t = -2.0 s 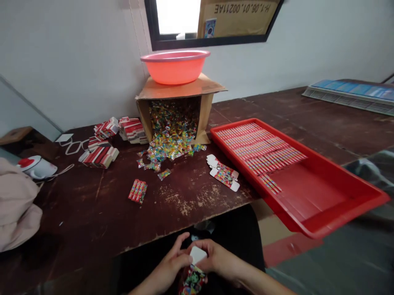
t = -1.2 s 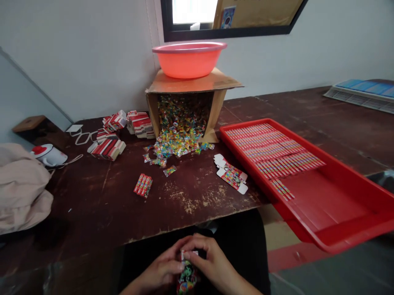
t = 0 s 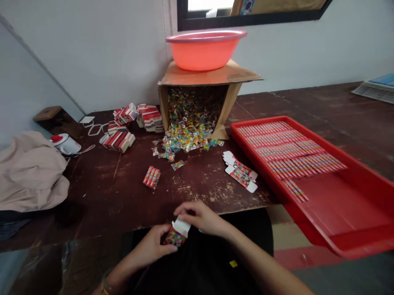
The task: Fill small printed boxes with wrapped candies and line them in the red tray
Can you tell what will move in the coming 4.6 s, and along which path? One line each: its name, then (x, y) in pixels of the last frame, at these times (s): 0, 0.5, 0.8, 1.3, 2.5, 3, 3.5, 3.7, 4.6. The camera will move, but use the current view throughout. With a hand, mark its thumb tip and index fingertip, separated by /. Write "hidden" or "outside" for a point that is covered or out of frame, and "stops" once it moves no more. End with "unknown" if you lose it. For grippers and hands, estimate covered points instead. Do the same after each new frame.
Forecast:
small printed candy box: (177, 235) (168, 200) (189, 201) (188, 205) (184, 215) (172, 183) (160, 179) stops
wrapped candy: (178, 165) (189, 183) (200, 202) hidden hidden hidden hidden hidden hidden
left hand: (180, 245)/(180, 234) (175, 206)/(175, 200) (193, 206)/(194, 203) (198, 210)/(197, 206) (187, 216)/(190, 205) (155, 188)/(153, 177) (158, 186)/(141, 171) (161, 185)/(150, 171) (195, 202)/(198, 199)
right hand: (179, 206)/(176, 205) (183, 222)/(180, 208) (203, 199)/(201, 194) (191, 198)/(191, 200) (187, 204)/(183, 204) (170, 179)/(171, 174) (204, 190)/(201, 186) (216, 193)/(213, 189) (193, 219)/(186, 211)

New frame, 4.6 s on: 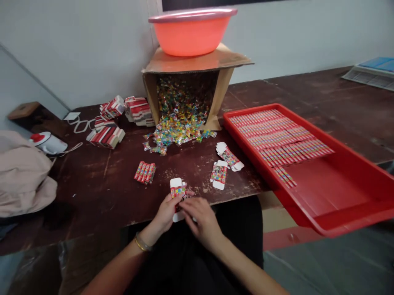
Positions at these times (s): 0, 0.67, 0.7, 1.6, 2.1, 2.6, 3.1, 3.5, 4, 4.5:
small printed candy box: (178, 195) (167, 193) (166, 193) (182, 215) (188, 234) (178, 245) (174, 238) (179, 224) (158, 194) (158, 197)
wrapped candy: hidden hidden hidden hidden hidden hidden hidden hidden (177, 162) (179, 197)
left hand: (186, 194)/(189, 192) (174, 188)/(172, 178) (176, 190)/(175, 180) (191, 218)/(188, 223) (188, 234)/(188, 222) (179, 231)/(185, 212) (179, 236)/(180, 211) (180, 232)/(183, 219) (160, 191)/(165, 194) (154, 186)/(168, 194)
right hand: (184, 212)/(176, 204) (181, 199)/(180, 197) (183, 198)/(183, 194) (186, 208)/(186, 198) (194, 224)/(192, 221) (183, 224)/(179, 239) (177, 243)/(171, 221) (173, 179)/(170, 179) (178, 174)/(174, 171) (184, 205)/(180, 190)

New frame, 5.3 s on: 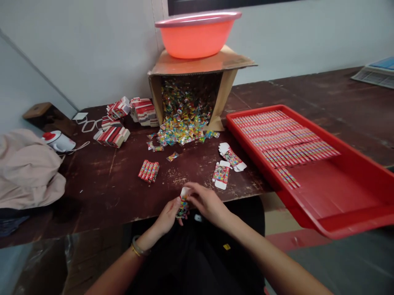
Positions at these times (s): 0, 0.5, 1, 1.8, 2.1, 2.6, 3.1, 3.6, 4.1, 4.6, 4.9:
small printed candy box: (183, 206) (185, 206) (180, 200) (170, 184) (155, 174) stops
small printed candy box: (221, 174) (221, 174) (221, 174) (221, 174) (221, 174) (217, 190) (186, 213) (188, 212) (191, 229) (191, 245) (190, 242)
left hand: (181, 197)/(190, 206) (186, 198)/(193, 201) (182, 202)/(189, 197) (170, 193)/(169, 181) (142, 175)/(135, 167) (186, 199)/(189, 194) (197, 213)/(193, 213) (199, 213)/(193, 217) (194, 222)/(195, 214) (191, 228)/(198, 215) (189, 225)/(201, 221)
right hand: (189, 196)/(183, 193) (190, 201)/(187, 197) (184, 194)/(178, 192) (171, 179)/(170, 172) (159, 169)/(163, 161) (221, 208)/(212, 198) (191, 207)/(188, 200) (197, 208)/(194, 203) (201, 211)/(202, 216) (192, 231)/(190, 227) (191, 220)/(185, 224)

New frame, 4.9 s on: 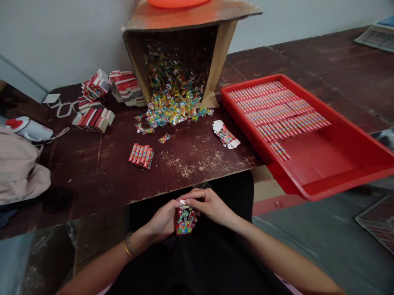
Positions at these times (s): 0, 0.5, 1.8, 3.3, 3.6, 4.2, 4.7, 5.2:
small printed candy box: (185, 218) (181, 214) (174, 185) (171, 186) (169, 190) (168, 163) (152, 160) (152, 160)
wrapped candy: (164, 138) (164, 138) (180, 176) hidden hidden hidden hidden hidden
left hand: (183, 203)/(196, 198) (182, 207)/(186, 192) (184, 189)/(182, 182) (176, 189)/(179, 177) (174, 189)/(178, 183) (167, 186)/(166, 175) (157, 180)/(160, 175) (190, 191)/(193, 184)
right hand: (186, 199)/(180, 203) (184, 219)/(179, 196) (180, 174)/(177, 174) (173, 177)/(169, 177) (174, 182)/(168, 179) (167, 157)/(164, 154) (201, 142)/(202, 134) (228, 148)/(236, 144)

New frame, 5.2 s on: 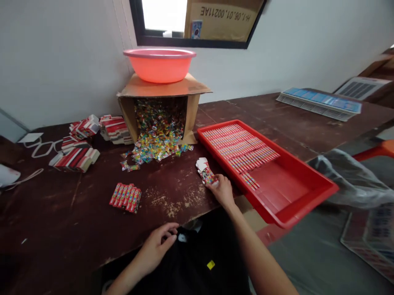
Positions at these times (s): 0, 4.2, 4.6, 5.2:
small printed candy box: (210, 178) hidden hidden (159, 229)
wrapped candy: hidden hidden (174, 187) (163, 215)
right hand: (208, 182)/(215, 178) (171, 166)/(170, 159) (172, 203)/(169, 191) (164, 216)/(164, 217)

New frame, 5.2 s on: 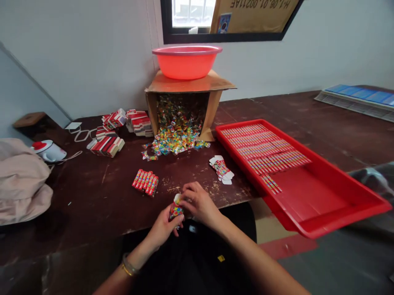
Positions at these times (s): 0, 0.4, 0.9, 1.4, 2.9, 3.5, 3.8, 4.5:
small printed candy box: (176, 211) (172, 214) (170, 213) (163, 200) (158, 187) stops
small printed candy box: hidden hidden hidden hidden (221, 172) (186, 198) (177, 214) (179, 219)
left hand: (185, 214)/(184, 210) (171, 202)/(181, 208) (173, 205)/(180, 205) (164, 205)/(161, 194) (188, 211)/(192, 207) (187, 209)/(187, 198) (184, 216)/(184, 214) (187, 221)/(186, 224)
right hand: (181, 200)/(181, 201) (180, 206)/(177, 200) (175, 201)/(169, 202) (167, 186)/(164, 186) (220, 176)/(223, 175) (202, 197)/(199, 200) (185, 210)/(182, 202) (185, 216)/(181, 214)

